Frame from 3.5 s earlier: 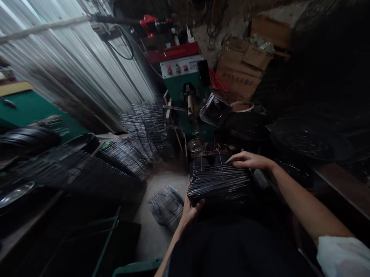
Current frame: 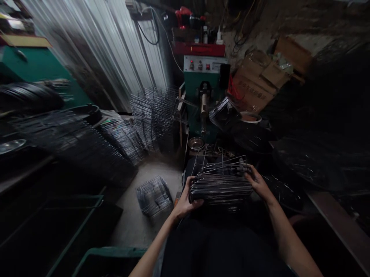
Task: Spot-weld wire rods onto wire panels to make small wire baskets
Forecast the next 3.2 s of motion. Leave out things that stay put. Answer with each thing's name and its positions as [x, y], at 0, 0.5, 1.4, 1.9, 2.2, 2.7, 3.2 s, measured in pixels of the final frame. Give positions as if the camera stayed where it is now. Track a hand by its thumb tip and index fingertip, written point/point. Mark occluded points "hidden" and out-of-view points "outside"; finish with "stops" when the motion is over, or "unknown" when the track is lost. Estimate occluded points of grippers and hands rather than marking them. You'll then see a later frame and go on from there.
bundle of rectangular wire frames: [221, 187] [221, 187] [222, 185] [224, 190] [224, 194] [205, 183] [184, 176]
right hand: [246, 173]/[243, 165] [251, 167]/[247, 163] [266, 176]/[265, 175] [265, 178]/[249, 167] [241, 214]/[244, 186] [220, 199]/[226, 178] [209, 191]/[212, 170]

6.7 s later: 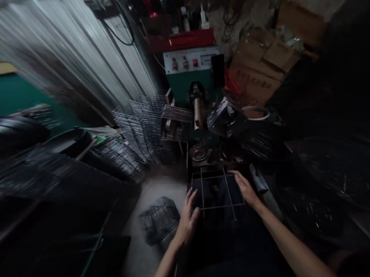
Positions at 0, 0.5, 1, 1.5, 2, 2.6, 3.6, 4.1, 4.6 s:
bent wire grid basket panel: [216, 196] [218, 196] [218, 196] [218, 196] [222, 195] [224, 204] [223, 205] [221, 203] [219, 207]
rectangular wire frame: hidden hidden hidden [176, 139] [219, 188] [221, 201] [221, 202] [221, 201] [219, 204]
rectangular wire frame: hidden hidden hidden [231, 113] [247, 193] [223, 209] [222, 210] [214, 208] [212, 174]
left hand: [199, 209]/[198, 192] [174, 126]/[172, 122] [172, 118]/[174, 120] [166, 137]/[167, 138] [196, 190]/[196, 184] [194, 199]/[195, 193] [197, 207]/[197, 191] [199, 234]/[196, 191] [171, 204]/[171, 188]
right hand: [237, 173]/[229, 171] [236, 157]/[233, 157] [239, 113]/[239, 111] [241, 113]/[240, 112] [264, 162]/[261, 150] [244, 195]/[242, 186] [244, 199]/[241, 188] [252, 226]/[243, 194] [245, 197]/[241, 164]

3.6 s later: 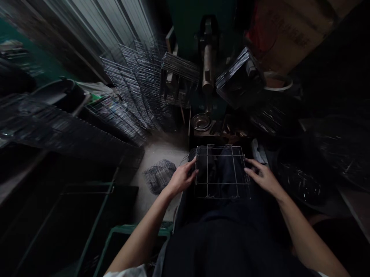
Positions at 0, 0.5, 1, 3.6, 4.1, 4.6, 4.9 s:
bent wire grid basket panel: [221, 172] [221, 171] [226, 172] hidden hidden [224, 164] [224, 167]
rectangular wire frame: [221, 169] [221, 168] [226, 169] hidden hidden [225, 161] [224, 164]
rectangular wire frame: [222, 176] [214, 173] [224, 137] hidden hidden [222, 169] [224, 172]
rectangular wire frame: hidden hidden hidden hidden [264, 114] [287, 114] [257, 157]
left hand: [197, 171]/[198, 157] [198, 193]/[197, 156] [173, 162]/[172, 146] unknown
right hand: [246, 169]/[244, 160] [249, 192]/[244, 165] [258, 165]/[258, 130] [264, 122]/[265, 122] [272, 122]/[275, 120] [302, 116]/[299, 117] [306, 143]/[301, 146]

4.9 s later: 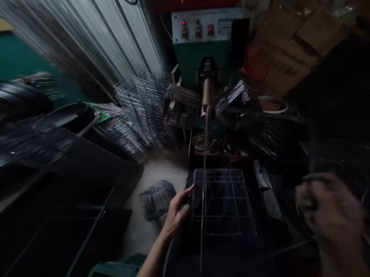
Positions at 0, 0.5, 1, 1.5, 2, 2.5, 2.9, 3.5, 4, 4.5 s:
bent wire grid basket panel: [223, 202] [218, 205] [219, 203] [220, 203] [221, 205] [220, 203] [220, 201] [220, 203] [222, 201] [221, 215]
rectangular wire frame: [223, 198] [218, 200] [219, 199] [220, 199] [221, 200] [220, 199] [220, 197] [220, 199] [222, 198] [221, 211]
rectangular wire frame: [224, 205] [219, 206] [220, 204] [221, 204] [222, 205] [221, 204] [221, 203] [221, 204] [223, 201] [218, 216]
rectangular wire frame: [257, 192] [221, 208] [221, 206] [221, 206] [222, 207] [222, 206] [221, 204] [222, 206] [223, 203] [218, 221]
left hand: [188, 204]/[192, 186] [189, 194]/[188, 184] [194, 197]/[193, 182] [193, 201]/[191, 185] [196, 202]/[194, 186] [195, 201]/[190, 184] [193, 197]/[191, 184] [194, 200]/[193, 186] [190, 202]/[193, 187] [218, 199]/[228, 166]
right hand: [309, 183]/[304, 184] [248, 199]/[245, 191] [248, 203]/[244, 192] [244, 203]/[241, 193] [243, 200]/[242, 193] [242, 195]/[240, 186] [243, 195]/[242, 185] [243, 200]/[242, 191] [248, 229]/[246, 201] [248, 237]/[250, 210]

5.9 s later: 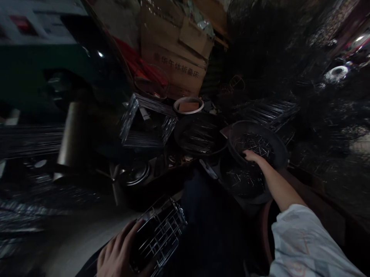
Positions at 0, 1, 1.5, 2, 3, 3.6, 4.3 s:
bent wire grid basket panel: hidden [169, 231] [166, 235] [163, 239] [102, 235] [106, 224] [100, 220]
rectangular wire frame: hidden [169, 228] [166, 232] [163, 236] [102, 232] [106, 222] [99, 218]
rectangular wire frame: hidden [171, 233] [168, 237] [165, 240] [104, 238] [107, 227] [101, 223]
rectangular wire frame: hidden [172, 236] [170, 239] [166, 243] [105, 241] [108, 229] [101, 226]
short wire rods: hidden hidden [253, 154] [260, 150] [124, 226] [116, 216] [110, 208]
right hand: [239, 153]/[240, 151] [246, 154]/[247, 152] [248, 155]/[250, 153] [252, 152]/[254, 155] [139, 228]/[115, 234] [132, 216]/[109, 221] [121, 210]/[102, 213]

